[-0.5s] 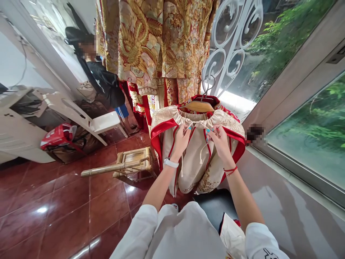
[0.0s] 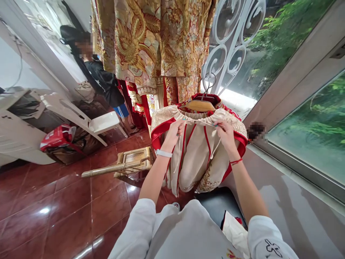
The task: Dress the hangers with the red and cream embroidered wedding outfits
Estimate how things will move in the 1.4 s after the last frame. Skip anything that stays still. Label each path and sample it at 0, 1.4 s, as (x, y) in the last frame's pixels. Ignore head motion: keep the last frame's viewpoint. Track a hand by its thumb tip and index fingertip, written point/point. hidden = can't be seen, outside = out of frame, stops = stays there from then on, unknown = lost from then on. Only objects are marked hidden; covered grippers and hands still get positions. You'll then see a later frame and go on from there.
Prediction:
left hand: (186, 119)/(178, 126) (183, 120)/(185, 123)
right hand: (217, 125)/(215, 125) (213, 114)/(208, 117)

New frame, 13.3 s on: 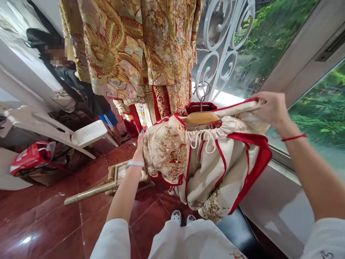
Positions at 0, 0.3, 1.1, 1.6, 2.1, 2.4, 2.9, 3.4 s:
cream and gold embroidered jacket: hidden (184, 144) (186, 151) (187, 147) (191, 145) (193, 145) (195, 146) (198, 151)

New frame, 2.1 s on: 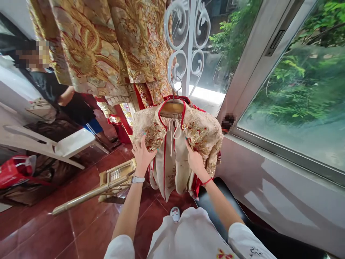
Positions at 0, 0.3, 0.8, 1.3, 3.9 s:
left hand: (155, 147)/(144, 136) (153, 148)/(154, 145) (158, 153)/(152, 148) (159, 161)/(161, 168) (179, 185)/(178, 181)
right hand: (190, 154)/(186, 142) (198, 152)/(199, 150) (196, 153)/(198, 156) (195, 157)/(197, 162) (192, 174)/(193, 167)

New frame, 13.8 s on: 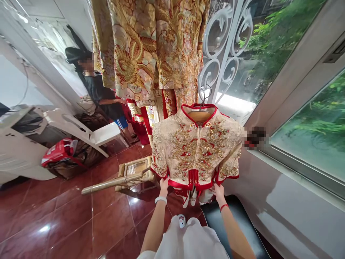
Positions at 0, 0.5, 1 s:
left hand: (171, 170)/(169, 174) (173, 177)/(170, 184) (195, 169)/(197, 162)

